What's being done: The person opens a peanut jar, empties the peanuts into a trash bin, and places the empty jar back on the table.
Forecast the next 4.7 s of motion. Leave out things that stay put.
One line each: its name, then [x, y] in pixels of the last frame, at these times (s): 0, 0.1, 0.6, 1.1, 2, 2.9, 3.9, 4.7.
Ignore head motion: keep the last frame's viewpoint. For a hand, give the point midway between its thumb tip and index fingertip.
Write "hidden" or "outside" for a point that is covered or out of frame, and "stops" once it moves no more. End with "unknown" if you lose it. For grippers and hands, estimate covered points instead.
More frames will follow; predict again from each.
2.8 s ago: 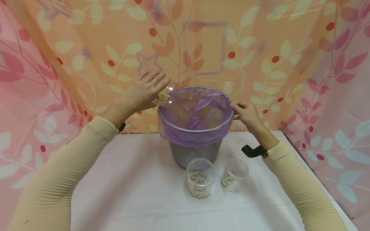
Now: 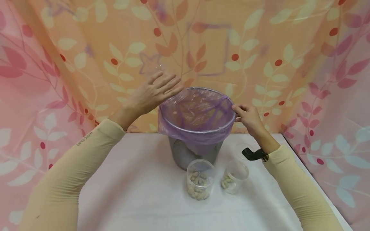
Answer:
clear plastic jar: [166, 85] [166, 85] [165, 83] [164, 84] [162, 86] [148, 94] [140, 114] [148, 150]
left hand: [168, 89] [168, 90] [169, 87] [169, 88] [163, 89] [147, 92] [136, 115] [144, 152]

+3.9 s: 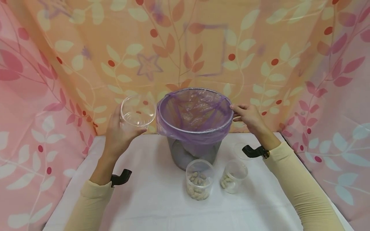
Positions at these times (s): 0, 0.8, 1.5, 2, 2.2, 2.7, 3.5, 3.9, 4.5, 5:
clear plastic jar: [137, 115] [147, 151] [158, 170] [158, 176] [158, 178] [156, 179] stops
left hand: [134, 116] [142, 153] [153, 170] [153, 177] [152, 178] [151, 180] [148, 179] [146, 174] [151, 165] [167, 167]
right hand: [229, 107] [230, 108] [230, 108] [231, 108] [231, 107] [230, 107] [233, 107] [237, 112] [237, 134] [227, 153]

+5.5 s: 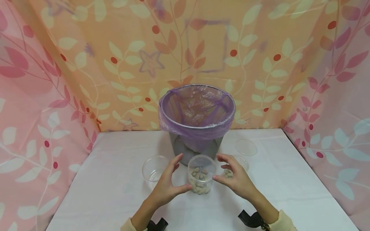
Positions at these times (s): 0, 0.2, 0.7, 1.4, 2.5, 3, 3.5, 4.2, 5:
left hand: [187, 171] [190, 173] [193, 174] [195, 173] [196, 174] [197, 173] [198, 171] stops
right hand: [214, 167] [212, 170] [210, 173] [205, 172] [205, 172] [206, 172] [208, 169] [209, 168] [215, 163]

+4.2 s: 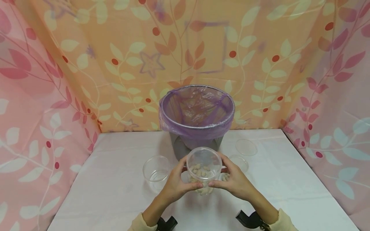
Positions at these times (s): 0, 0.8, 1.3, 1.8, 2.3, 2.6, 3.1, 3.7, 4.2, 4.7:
right hand: [209, 168] [215, 162] [204, 163] [201, 168] [200, 166] [199, 169] [198, 172] [200, 167] [200, 170] [197, 163]

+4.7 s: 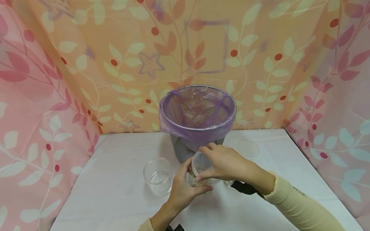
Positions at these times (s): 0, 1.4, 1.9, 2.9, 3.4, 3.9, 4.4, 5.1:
clear round jar lid: [208, 166] [208, 166] [213, 155] [226, 137] [231, 133] [238, 126] [253, 121] [265, 117]
right hand: [198, 165] [198, 169] [205, 156] [217, 138] [221, 132] [229, 124] [245, 117] [258, 111]

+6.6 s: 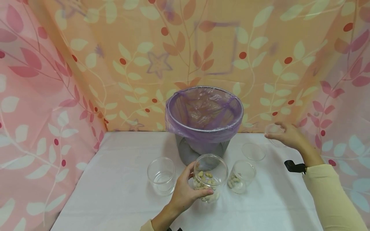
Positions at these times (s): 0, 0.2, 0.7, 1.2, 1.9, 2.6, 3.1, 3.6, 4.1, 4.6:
clear round jar lid: [276, 133] [275, 137] [276, 145] [277, 150] [275, 153] [276, 154] [279, 158] stops
right hand: [271, 129] [271, 134] [274, 143] [278, 149] [275, 152] [276, 150] [282, 145] [283, 139] [280, 134] [278, 124]

